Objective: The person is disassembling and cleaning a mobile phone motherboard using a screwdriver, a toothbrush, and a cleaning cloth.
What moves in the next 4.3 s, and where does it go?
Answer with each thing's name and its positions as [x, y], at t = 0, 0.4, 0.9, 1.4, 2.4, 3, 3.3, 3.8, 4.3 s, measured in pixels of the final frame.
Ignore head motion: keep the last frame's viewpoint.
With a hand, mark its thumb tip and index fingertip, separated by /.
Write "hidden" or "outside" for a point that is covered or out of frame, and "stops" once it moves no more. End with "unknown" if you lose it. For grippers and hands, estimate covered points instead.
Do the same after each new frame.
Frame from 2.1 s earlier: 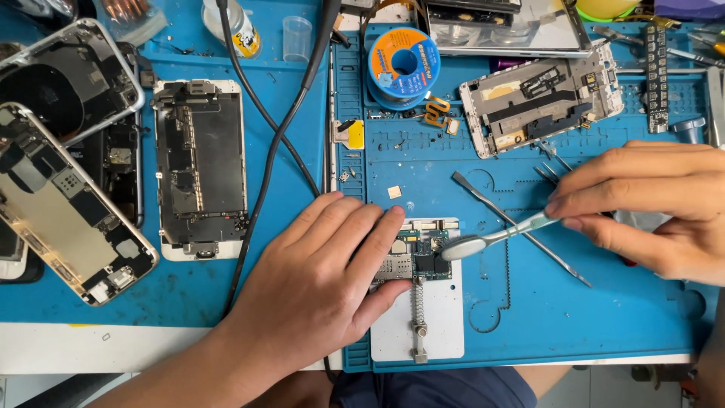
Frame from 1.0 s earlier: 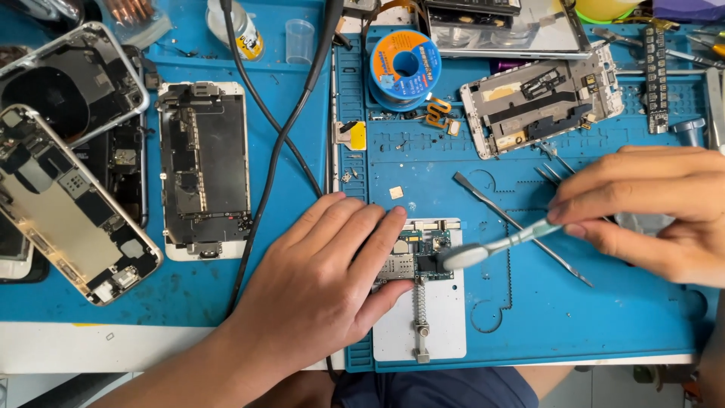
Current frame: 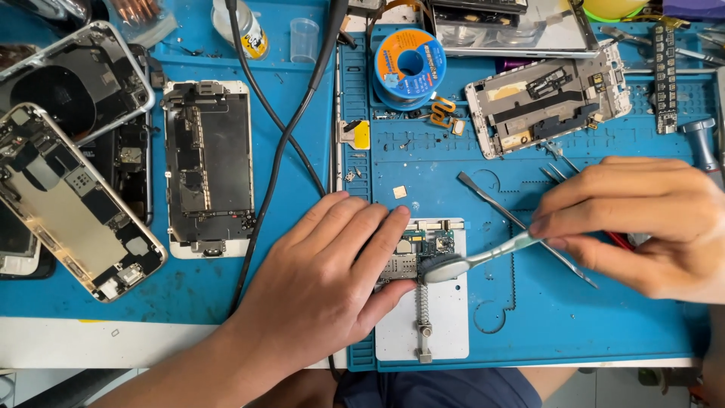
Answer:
pale green and white toothbrush: [523, 240] [528, 232] [525, 232] [546, 233] [543, 228] [542, 244] [543, 229] [545, 223] [551, 228]
right hand: [552, 243]/[535, 234] [558, 238]/[538, 226] [559, 238]/[539, 228] [578, 237]/[555, 228] [570, 233]/[548, 224] [567, 245]/[548, 236] [569, 239]/[547, 228] [569, 237]/[546, 223] [576, 235]/[556, 225]

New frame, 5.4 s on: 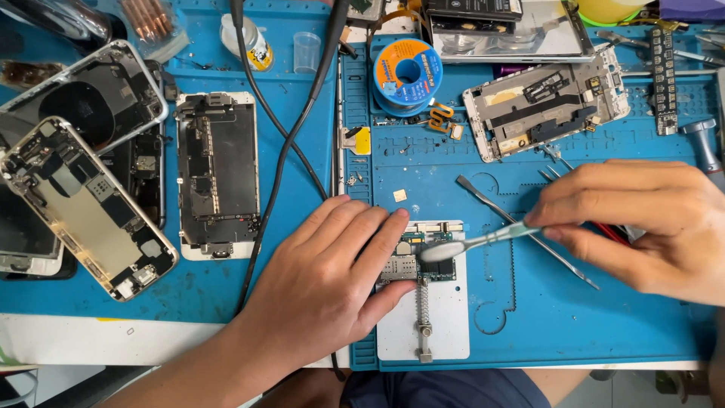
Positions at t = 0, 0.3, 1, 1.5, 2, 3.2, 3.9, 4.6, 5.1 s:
pale green and white toothbrush: [521, 229] [519, 238] [513, 234] [510, 237] [516, 250] [520, 233] [528, 238] [536, 251] [574, 198]
right hand: [550, 241]/[531, 232] [551, 245]/[530, 236] [544, 246]/[521, 238] [546, 242]/[523, 237] [550, 249]/[527, 240] [552, 247]/[529, 238] [557, 242]/[536, 236] [569, 246]/[545, 240] [611, 205]/[584, 177]

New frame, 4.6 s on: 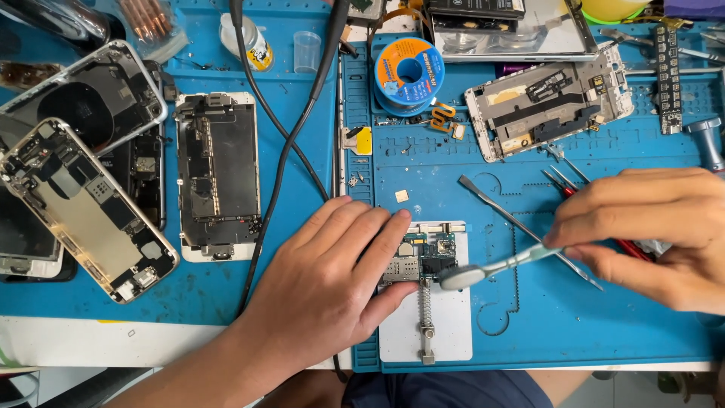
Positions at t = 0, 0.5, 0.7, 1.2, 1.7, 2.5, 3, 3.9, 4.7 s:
pale green and white toothbrush: [539, 252] [578, 197] [594, 184] [514, 181] stops
crumpled white cleaning cloth: [655, 246] [655, 246] [655, 246] [655, 246] outside [617, 233] [602, 225] [589, 230] [605, 226]
right hand: [572, 246]/[548, 239] [615, 204]/[587, 176] [619, 191]/[590, 176] [609, 225]/[605, 212] [686, 224]/[665, 216] [473, 286]/[438, 255] [470, 281]/[433, 262] [465, 280]/[426, 254] [475, 286]/[444, 271]

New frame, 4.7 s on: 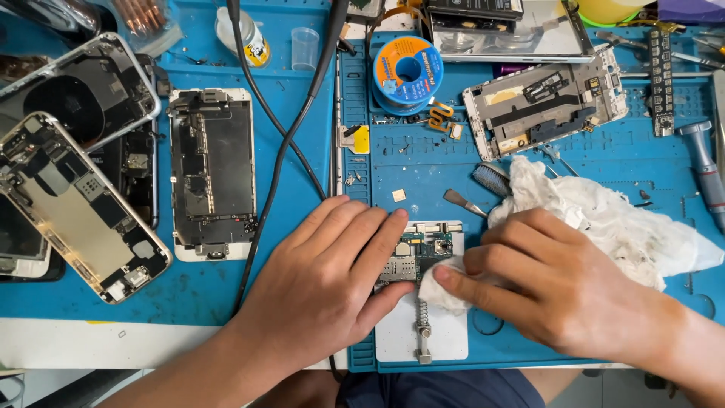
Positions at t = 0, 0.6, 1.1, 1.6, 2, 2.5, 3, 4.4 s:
crumpled white cleaning cloth: [604, 227] [598, 205] [601, 234] [633, 226] [638, 213] [656, 217] [694, 340] [650, 300]
left hand: [417, 284]/[405, 217] [417, 289]/[420, 254] [417, 285]/[420, 224] [411, 286]/[413, 223] [421, 298]/[424, 243] [467, 352]/[456, 263] [446, 320]/[422, 247] [405, 246]/[423, 244]
right hand: [472, 286]/[441, 271] [533, 260]/[510, 236] [473, 285]/[435, 259] [515, 274]/[474, 252] [530, 284]/[496, 264] [524, 264]/[502, 250] [631, 248]/[601, 237] [605, 225]/[578, 209]

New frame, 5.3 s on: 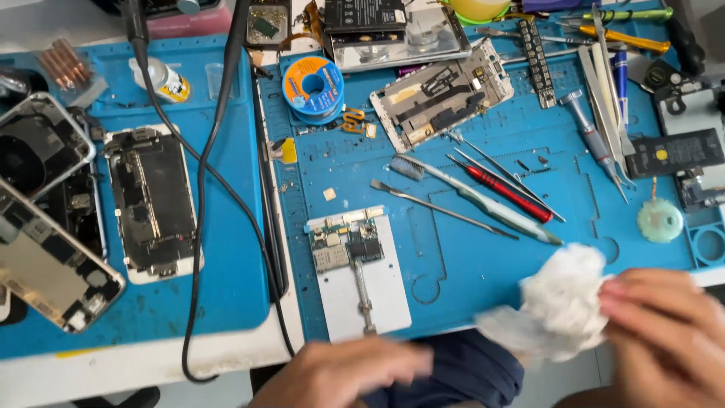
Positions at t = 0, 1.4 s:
crumpled white cleaning cloth: [555, 306] [371, 256]
left hand: [428, 398]/[434, 360] outside/[335, 385]
right hand: [595, 310]/[598, 301] [373, 278]/[345, 251]

